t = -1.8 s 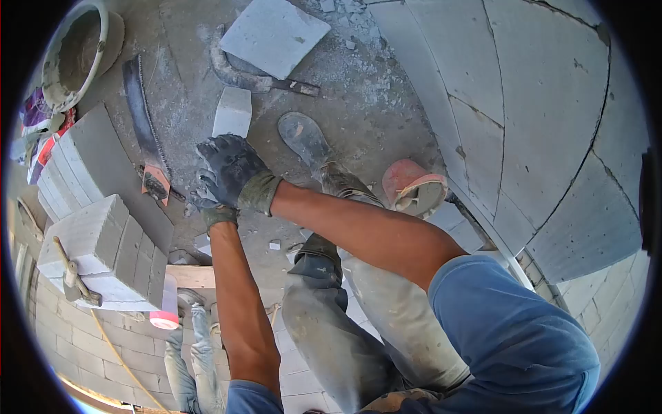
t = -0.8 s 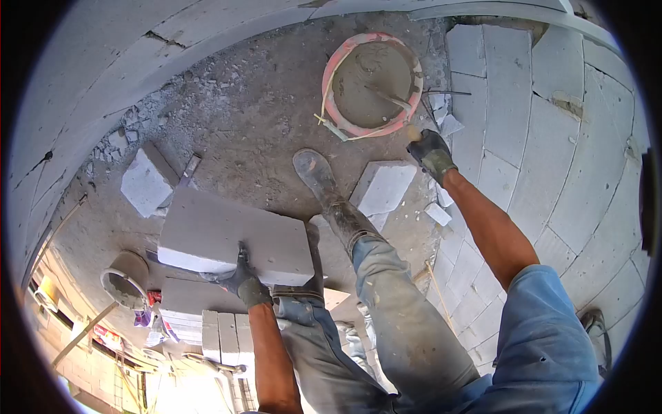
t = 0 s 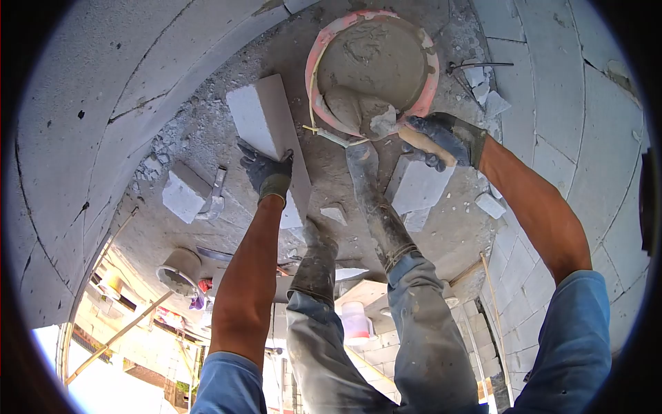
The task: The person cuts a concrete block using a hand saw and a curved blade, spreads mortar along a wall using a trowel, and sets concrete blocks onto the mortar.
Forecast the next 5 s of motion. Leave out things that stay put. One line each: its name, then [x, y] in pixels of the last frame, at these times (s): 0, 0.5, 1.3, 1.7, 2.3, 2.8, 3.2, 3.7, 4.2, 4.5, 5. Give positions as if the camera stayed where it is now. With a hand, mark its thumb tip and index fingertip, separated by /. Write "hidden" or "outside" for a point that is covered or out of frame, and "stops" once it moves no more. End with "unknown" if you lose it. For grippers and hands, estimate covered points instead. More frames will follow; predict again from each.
cut white concrete block: [271, 140] [267, 145] [279, 156] stops
wooden-handled mortar trowel: [381, 122] [364, 138] [474, 189] hidden hidden hidden hidden hidden hidden hidden hidden
left hand: [293, 153]/[236, 142] [296, 154]/[238, 143] [284, 329]/[265, 306] unknown
right hand: [409, 119]/[412, 145] [385, 163]/[377, 176] [464, 235]/[452, 244] unknown

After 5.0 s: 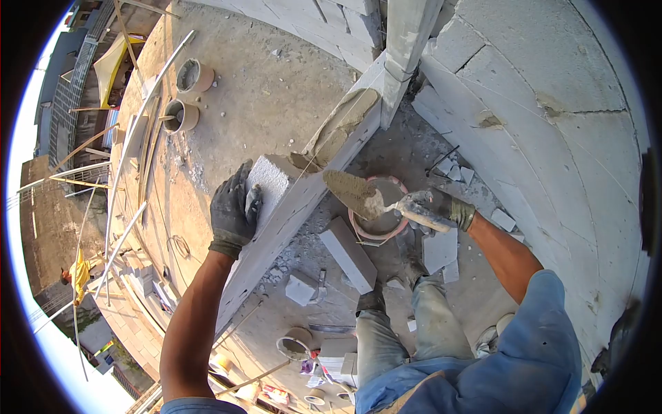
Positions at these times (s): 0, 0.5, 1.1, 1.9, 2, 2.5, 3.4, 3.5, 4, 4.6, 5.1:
wooden-handled mortar trowel: [378, 203] [325, 175] [370, 238] [387, 232] [384, 230] [332, 188] [350, 194] [362, 203] [403, 223] [384, 230] [414, 215]
left hand: [256, 190]/[248, 162] [253, 189]/[249, 165] [255, 190]/[251, 168] [229, 196]/[225, 174] [246, 191]/[241, 173] [252, 188]/[251, 169] [252, 189]/[249, 168] [252, 187]/[249, 168] [247, 188]/[246, 173] [246, 209]/[239, 184] [251, 188]/[246, 170]
right hand: [411, 208]/[403, 211] [348, 215]/[346, 188] [379, 264]/[383, 247] [395, 237]/[399, 242] [396, 240]/[396, 243] [344, 220]/[349, 198] [386, 186]/[371, 195] [395, 194]/[381, 199] [410, 234]/[413, 233] [393, 243]/[394, 236] [426, 239]/[426, 229]

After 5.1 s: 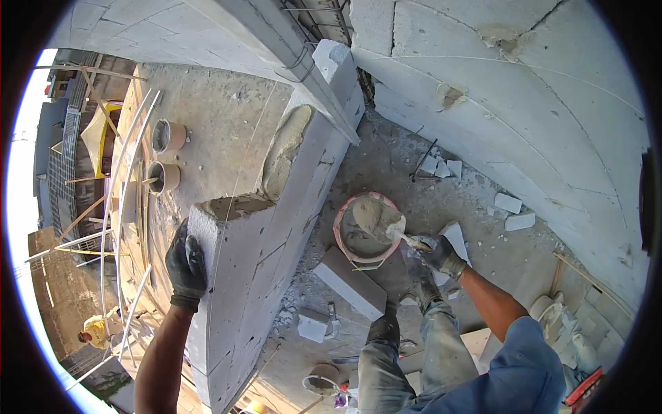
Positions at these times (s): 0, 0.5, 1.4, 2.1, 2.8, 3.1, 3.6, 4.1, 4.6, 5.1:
wooden-handled mortar trowel: [393, 229] [360, 59] [362, 66] [358, 178] [296, 98] [298, 119] [306, 145] [370, 204] [384, 84] [375, 77]
right hand: [414, 253]/[412, 241] [386, 87]/[376, 64] [367, 106]/[370, 84] [341, 212]/[337, 215] [247, 89]/[242, 102] [252, 120]/[250, 130] [270, 156]/[270, 158] [359, 240]/[356, 242] [372, 80]/[380, 71] [364, 88]/[368, 95]

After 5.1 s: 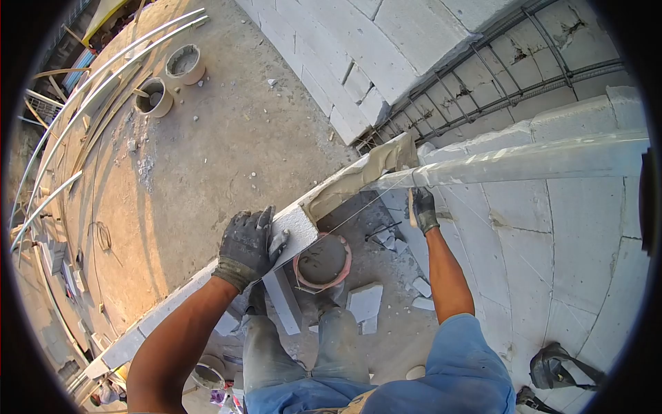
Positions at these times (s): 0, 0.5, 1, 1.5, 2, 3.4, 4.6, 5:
cut white concrete block: [283, 300] [283, 300] [290, 299] [287, 301] outside [361, 117] [381, 156] [378, 157]
wooden-handled mortar trowel: [410, 174] [364, 282] [315, 262] stops
left hand: [284, 236]/[269, 209] [279, 236]/[275, 211] [266, 306]/[264, 261] [262, 361]/[258, 339] outside [337, 169]/[306, 114] [377, 184]/[359, 146] [377, 187]/[359, 150]
right hand: [413, 188]/[409, 191] [365, 287]/[366, 291] [286, 319]/[302, 315] [288, 307]/[294, 302] outside [497, 171]/[495, 149] [418, 162]/[395, 119] [417, 159]/[392, 124]

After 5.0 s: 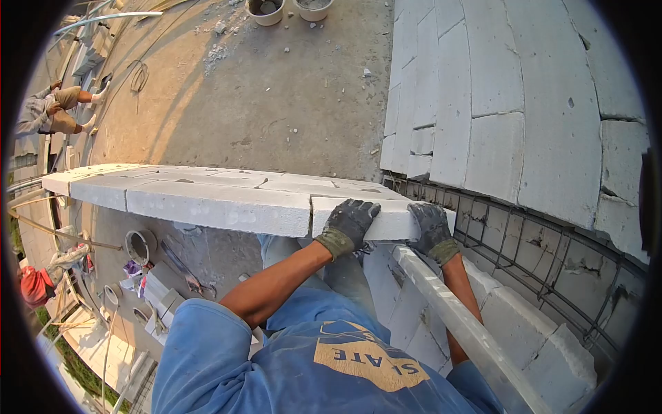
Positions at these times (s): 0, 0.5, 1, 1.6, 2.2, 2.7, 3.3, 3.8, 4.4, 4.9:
cut white concrete block: [385, 219] [383, 222] [393, 221] [382, 222] [377, 222] [377, 221] [378, 221] [379, 222] [370, 226] [370, 226]
left hand: [366, 240]/[377, 209] [364, 243]/[376, 208] [348, 230]/[354, 198] [330, 220]/[328, 202] [325, 217]/[324, 207] [321, 219]/[323, 208] [323, 221]/[321, 206] [324, 222]/[325, 207] [326, 204]/[317, 193] [203, 290]/[207, 279]
right hand: [408, 242]/[412, 207] [407, 243]/[412, 210] [440, 232]/[459, 230] [440, 228]/[447, 236] [437, 226]/[445, 236] [441, 225]/[447, 235] [440, 225]/[447, 237] [396, 292]/[405, 289] [232, 332]/[224, 328] [294, 349]/[289, 350]

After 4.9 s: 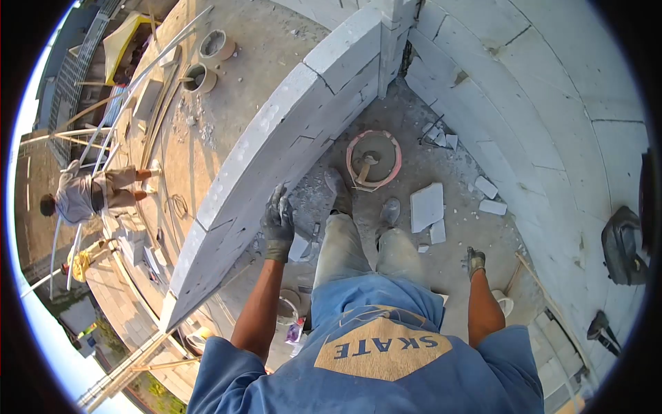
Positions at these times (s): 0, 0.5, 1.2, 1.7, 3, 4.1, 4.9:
wooden-handled hammer: hidden [338, 352] [338, 352] [338, 352] [338, 352] [344, 354] [385, 232]
small worn trowel: hidden [343, 357] [343, 357] [343, 357] [341, 342] [299, 380] hidden
left hand: [284, 200]/[281, 188] [339, 317]/[342, 317] [362, 291]/[363, 290] [326, 312]/[327, 309] [344, 341]/[338, 343] [339, 356]/[343, 354] [347, 260]/[346, 250]
right hand: [467, 245]/[464, 252] [401, 251]/[405, 248] [390, 258]/[388, 230] [372, 259]/[368, 241] [371, 249]/[363, 230] [362, 261]/[355, 240] [380, 208]/[379, 213]

